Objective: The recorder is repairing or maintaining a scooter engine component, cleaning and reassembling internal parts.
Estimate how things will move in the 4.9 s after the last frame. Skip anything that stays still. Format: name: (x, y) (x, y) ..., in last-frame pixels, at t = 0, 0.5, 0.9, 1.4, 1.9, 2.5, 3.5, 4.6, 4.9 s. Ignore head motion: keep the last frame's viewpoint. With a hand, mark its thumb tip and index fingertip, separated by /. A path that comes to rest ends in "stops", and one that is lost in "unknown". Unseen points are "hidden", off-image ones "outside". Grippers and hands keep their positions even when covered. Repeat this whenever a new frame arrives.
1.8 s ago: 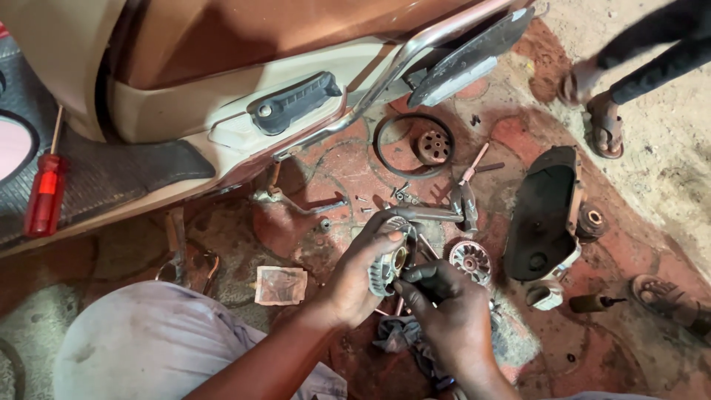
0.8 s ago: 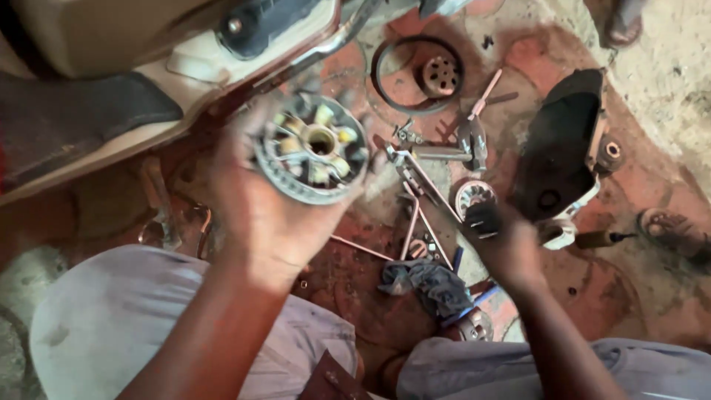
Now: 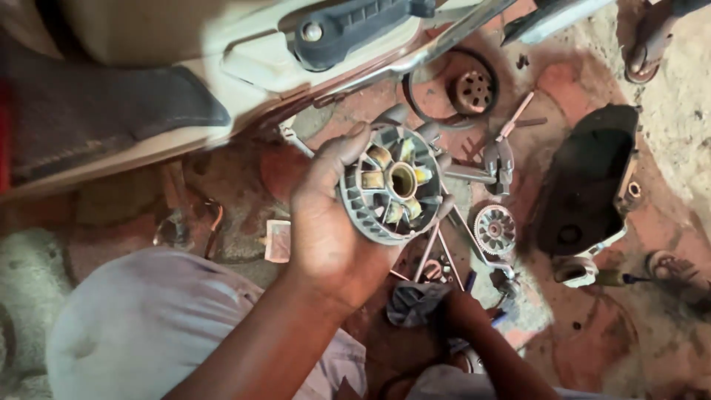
round finned variator pulley: (392, 184) (438, 208) (455, 233) (464, 241) (474, 247) (481, 255) (459, 245) (461, 232) (465, 231)
small yellowish roller weight: hidden (528, 247) (561, 262) (558, 262) (481, 272) hidden hidden hidden hidden
left hand: (351, 132)/(399, 119) (416, 185)/(456, 179) (427, 175)/(485, 193) (462, 201)/(487, 198) (454, 204)/(493, 187) (475, 219)/(497, 190) (450, 201)/(479, 191) (421, 162)/(484, 174) (433, 176)/(476, 168)
right hand: (441, 316)/(449, 312) (547, 257)/(526, 244) (580, 281)/(564, 256) (585, 270)/(567, 248) (483, 292)/(483, 266) (469, 280)/(472, 261) (466, 272)/(472, 261) (471, 309)/(488, 252) (465, 310)/(489, 248)

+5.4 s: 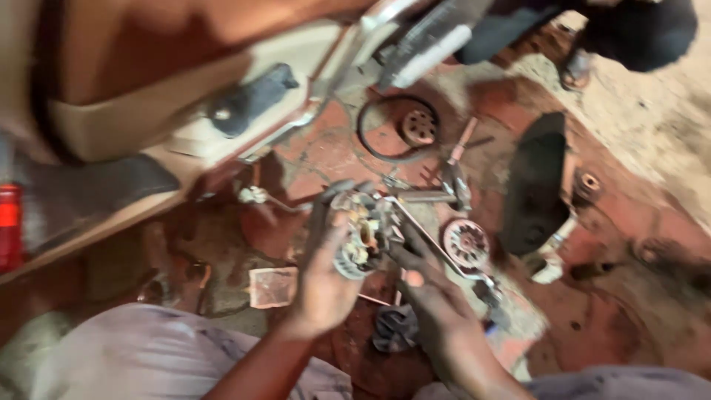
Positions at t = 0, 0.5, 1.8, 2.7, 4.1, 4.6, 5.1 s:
round finned variator pulley: (359, 234) (354, 224) (362, 237) (378, 261) (383, 257) (378, 258) (386, 259)
small yellowish roller weight: hidden hidden (448, 221) (455, 265) (444, 272) (443, 284) (417, 276)
left hand: (346, 219)/(356, 184) (298, 182)/(372, 166) (319, 189)/(383, 200) (354, 224)/(393, 221) (364, 220)/(400, 214) (362, 221)/(394, 206) (373, 232)/(398, 210)
right hand: (415, 279)/(397, 252) (462, 264)/(458, 256) (448, 227)/(449, 224) (467, 274)/(462, 252) (447, 289)/(449, 268) (458, 287)/(450, 266) (425, 291)/(425, 268)

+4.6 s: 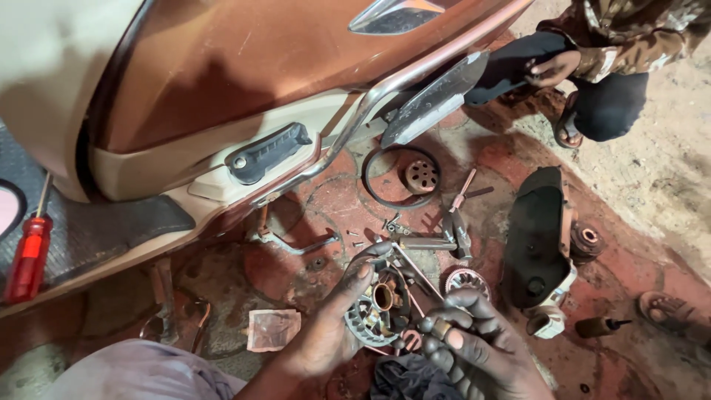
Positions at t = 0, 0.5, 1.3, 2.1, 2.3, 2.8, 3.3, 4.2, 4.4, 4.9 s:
round finned variator pulley: (377, 302) (384, 303) (383, 307) (391, 304) (397, 301) (389, 295) (364, 279) (361, 283) (361, 285) (366, 293)
small yellowish roller weight: (441, 329) (415, 319) (399, 323) hidden hidden hidden hidden hidden hidden hidden
left hand: (362, 266)/(392, 249) (372, 276)/(396, 253) (364, 272)/(393, 253) (372, 268)/(398, 250) (376, 267)/(402, 250) (374, 267)/(397, 248) (332, 259)/(358, 236) (321, 252)/(355, 233) (324, 251)/(357, 235) (324, 247)/(373, 239)
right hand: (455, 332)/(448, 310) (423, 335)/(423, 311) (404, 339)/(411, 321) (410, 332)/(415, 320) (409, 328)/(414, 313) (405, 325)/(409, 313) (385, 334)/(390, 289) (378, 325)/(384, 273) (385, 322)/(392, 269) (359, 350)/(366, 286)

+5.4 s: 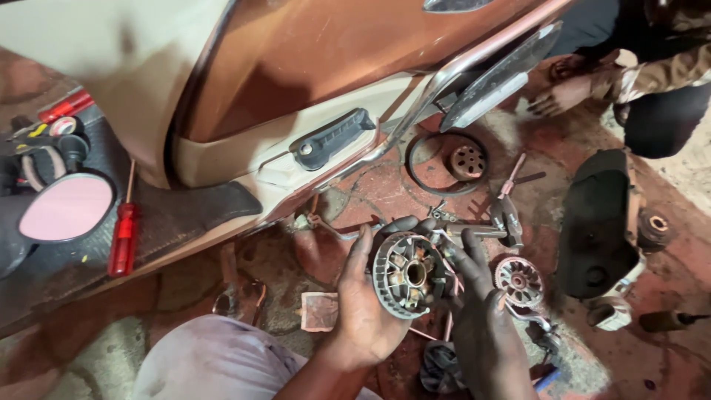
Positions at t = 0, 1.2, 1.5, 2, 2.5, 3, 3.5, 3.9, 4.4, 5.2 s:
round finned variator pulley: (409, 274) (411, 268) (409, 266) (409, 261) (396, 251) (369, 239) (395, 261) (389, 276) (375, 284) (379, 284)
blue-grey cleaning rag: (441, 368) (441, 368) (441, 368) (441, 368) (441, 368) (454, 351) (456, 381) outside (444, 381) (444, 381)
left hand: (362, 231)/(411, 223) (365, 231)/(403, 223) (364, 231)/(399, 222) (369, 233)/(401, 211) (356, 230)/(385, 210) (311, 215)/(350, 188) (357, 222)/(387, 215) (385, 250)/(384, 256) (373, 265)/(369, 265) (441, 336)/(437, 322)
right hand: (493, 300)/(445, 249) (424, 326)/(438, 278) (414, 336)/(431, 283) (432, 329)/(431, 280) (437, 321)/(433, 278) (449, 349)/(456, 343) outside/(449, 392) outside/(424, 396) (489, 359)/(494, 351) (484, 312)/(495, 308)

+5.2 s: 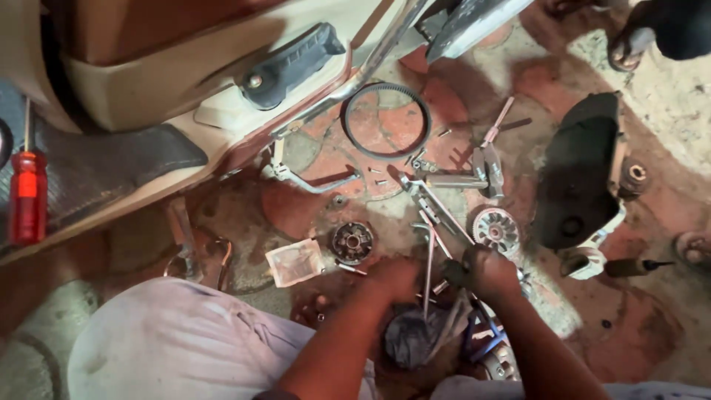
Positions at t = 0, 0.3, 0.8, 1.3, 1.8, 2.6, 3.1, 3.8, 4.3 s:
blue-grey cleaning rag: (417, 336) (417, 336) (401, 338) (444, 291) (368, 254) (355, 241) (350, 283) (378, 267) (384, 301)
silver ramp plate with centre hole: (458, 270) (459, 265) (390, 215) (372, 213) (380, 208) (371, 214) (365, 219) (383, 195) (392, 193)
left hand: (412, 295)/(409, 281) (413, 240)/(409, 237) (357, 180)/(399, 177) (350, 173)/(381, 174) (356, 191)/(383, 205) (321, 184)/(378, 179) (315, 170)/(386, 174) (345, 187)/(380, 163) (350, 189)/(393, 171)
right hand: (456, 270)/(467, 265) (455, 272)/(467, 264) (414, 332)/(415, 325) (451, 278)/(454, 259) (372, 286)/(360, 268) (349, 214)/(359, 202) (349, 271)/(351, 245) (373, 224)/(378, 214) (372, 240)/(373, 232)

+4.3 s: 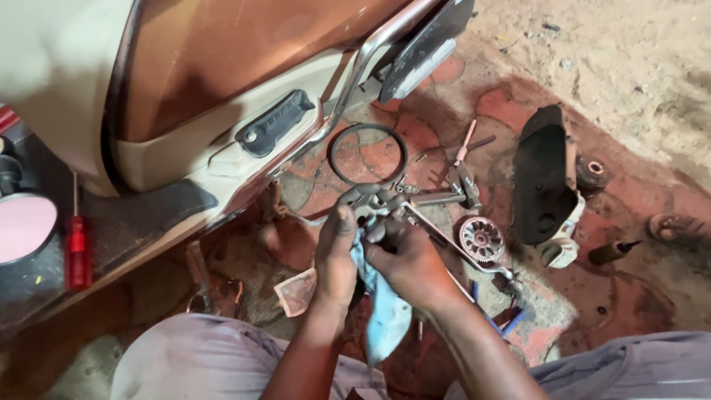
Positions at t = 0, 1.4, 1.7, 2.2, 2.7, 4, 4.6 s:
blue-grey cleaning rag: (383, 300) (399, 268) (391, 228) (406, 241) (436, 236) (428, 354) (428, 354)
silver ramp plate with centre hole: (374, 209) (385, 255) (388, 254) (394, 252) (399, 251) (391, 234) (395, 233)
left hand: (341, 209)/(374, 192) (381, 225)/(400, 226) (342, 215)/(390, 204) (327, 225)/(371, 209) (403, 229)/(417, 226) (382, 216)/(386, 209) (384, 214)/(392, 211)
right hand: (367, 251)/(368, 245) (400, 232)/(411, 216) (360, 249)/(367, 205) (350, 248)/(351, 209) (428, 209)/(432, 212) (426, 229)/(418, 223) (421, 230)/(416, 219)

